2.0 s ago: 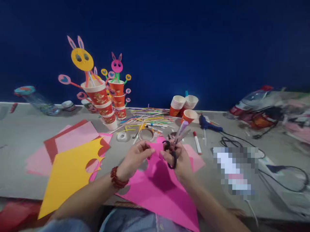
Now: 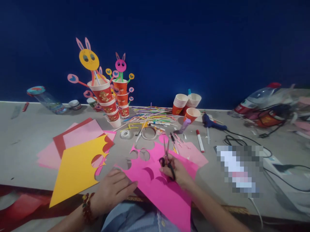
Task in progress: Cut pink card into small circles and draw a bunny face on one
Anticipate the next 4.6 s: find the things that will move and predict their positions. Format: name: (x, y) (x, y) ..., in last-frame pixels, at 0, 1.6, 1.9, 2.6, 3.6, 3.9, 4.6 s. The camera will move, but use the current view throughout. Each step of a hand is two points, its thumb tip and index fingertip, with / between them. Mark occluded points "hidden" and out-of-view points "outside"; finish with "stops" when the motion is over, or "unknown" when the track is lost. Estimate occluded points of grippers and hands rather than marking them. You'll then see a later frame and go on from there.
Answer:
black-handled scissors: (167, 161) (161, 162) (161, 159) (159, 161) (164, 166) (166, 182) (202, 159)
large bright pink card sheet: (162, 180) hidden (164, 175) (161, 174) (161, 173) (162, 172) (163, 162)
right hand: (159, 170)/(165, 165) (155, 167)/(160, 161) (158, 165)/(162, 159) (154, 165)/(160, 161) (155, 171)/(163, 168) (158, 191)/(167, 185) (189, 159)/(195, 153)

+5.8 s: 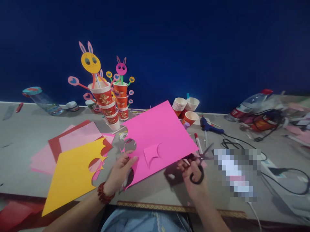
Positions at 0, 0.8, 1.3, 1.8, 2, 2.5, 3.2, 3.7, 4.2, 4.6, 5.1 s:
black-handled scissors: (199, 164) (186, 162) (177, 162) (176, 151) (175, 150) (173, 148) (166, 194) (165, 200) (164, 198) (158, 194) (153, 194)
large bright pink card sheet: (156, 140) (163, 140) (153, 147) (148, 144) (147, 147) (147, 148) (145, 151) stops
small squarish pink card offcut: (152, 154) (152, 154) (160, 158) (159, 155) (159, 155) (158, 155) (153, 158) stops
thin pink card scraps: hidden (132, 155) (121, 169) (135, 172) (133, 174) (137, 178) (137, 180) stops
right hand: (190, 158)/(185, 161) (173, 159)/(185, 166) (167, 160)/(176, 159) (166, 152)/(174, 149) (165, 151)/(172, 146) (164, 152)/(171, 147) (163, 203)/(173, 199) (162, 215)/(172, 209) (160, 216)/(173, 206) (154, 199)/(165, 214) (150, 196)/(160, 218)

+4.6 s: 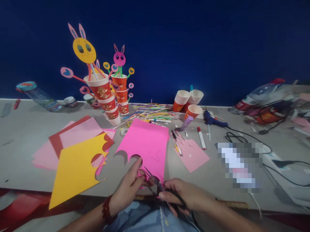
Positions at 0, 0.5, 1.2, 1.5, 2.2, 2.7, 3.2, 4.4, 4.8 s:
black-handled scissors: (162, 189) (157, 189) (171, 182) (182, 200) (178, 193) (174, 189) (174, 184) (174, 168) (175, 167)
thin pink card scraps: (140, 175) (139, 176) (136, 172) (134, 171) (133, 171) (133, 171) (129, 171) (198, 103) (198, 106)
left hand: (143, 175)/(142, 158) (139, 175)/(138, 157) (139, 167)/(136, 155) (139, 167)/(135, 154) (140, 166)/(136, 154) (140, 166)/(137, 154) (138, 169)/(139, 160) (198, 103)/(197, 105) unknown
right hand: (158, 195)/(169, 207) (154, 191)/(165, 212) (168, 191)/(176, 196) (181, 216)/(192, 208) (179, 207)/(191, 200) (172, 201)/(183, 195) (173, 199)/(185, 188) (169, 169)/(178, 174) (171, 171)/(179, 173)

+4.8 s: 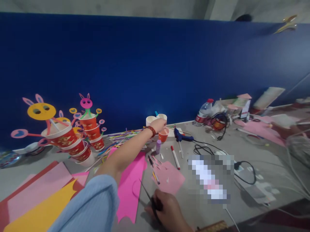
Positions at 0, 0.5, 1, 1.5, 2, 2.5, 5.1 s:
black-handled scissors: (152, 201) (152, 201) (152, 201) (152, 201) (153, 201) (153, 209) (153, 218)
large bright pink card sheet: (130, 184) (130, 184) (130, 184) (130, 184) (130, 184) (124, 175) (102, 225)
small squarish pink card offcut: (134, 188) (134, 188) (134, 188) (134, 188) (134, 188) (134, 188) (151, 187)
right hand: (149, 208)/(157, 207) (150, 209)/(157, 208) (149, 208)/(157, 208) (149, 207)/(157, 207) (148, 204)/(159, 205) (163, 215)/(163, 206) (151, 187)/(158, 191)

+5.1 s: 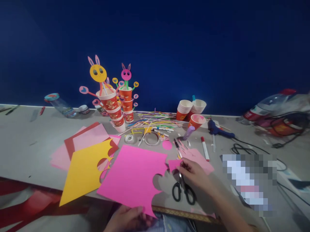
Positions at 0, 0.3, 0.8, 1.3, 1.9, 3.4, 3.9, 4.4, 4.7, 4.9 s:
large bright pink card sheet: (134, 176) (132, 170) (134, 166) (134, 166) (135, 177) (131, 178) (132, 181) (135, 183) stops
small squarish pink card offcut: (173, 166) (169, 166) (164, 169) (162, 170) (165, 163) (154, 152) (155, 154) (157, 155) stops
left hand: (143, 204)/(145, 218) (141, 192)/(152, 211) (138, 176)/(142, 171) (156, 165)/(155, 169) (152, 153)/(149, 145) (145, 151)/(148, 150) (148, 151)/(151, 152) (153, 150)/(152, 152) stops
right hand: (177, 166)/(183, 171) (171, 166)/(176, 172) (167, 169)/(172, 175) (167, 171)/(170, 177) (170, 164)/(173, 169) (163, 151)/(158, 145) (161, 153)/(160, 148) (162, 155)/(162, 150) (162, 162)/(163, 159) (161, 163)/(163, 159)

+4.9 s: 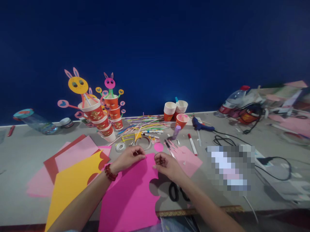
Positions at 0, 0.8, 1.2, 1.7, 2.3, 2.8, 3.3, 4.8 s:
black-handled scissors: (177, 189) (177, 189) (177, 189) (177, 189) (175, 184) (177, 185) (176, 183) (171, 173)
small squarish pink card offcut: (150, 160) (150, 160) (150, 160) (149, 160) (145, 155) (146, 155) (147, 157) (149, 161)
left hand: (145, 155)/(145, 157) (145, 155)/(144, 157) (145, 155)/(144, 157) (148, 158)/(147, 158) (144, 154)/(139, 155) (147, 155)/(141, 156) (147, 156)/(139, 155) (151, 160)/(142, 159)
right hand: (153, 167)/(155, 162) (153, 165)/(156, 164) (153, 167)/(156, 164) (152, 166)/(155, 164) (175, 181)/(183, 188) (180, 191)/(185, 196) (176, 191)/(180, 189) (176, 183)/(181, 176)

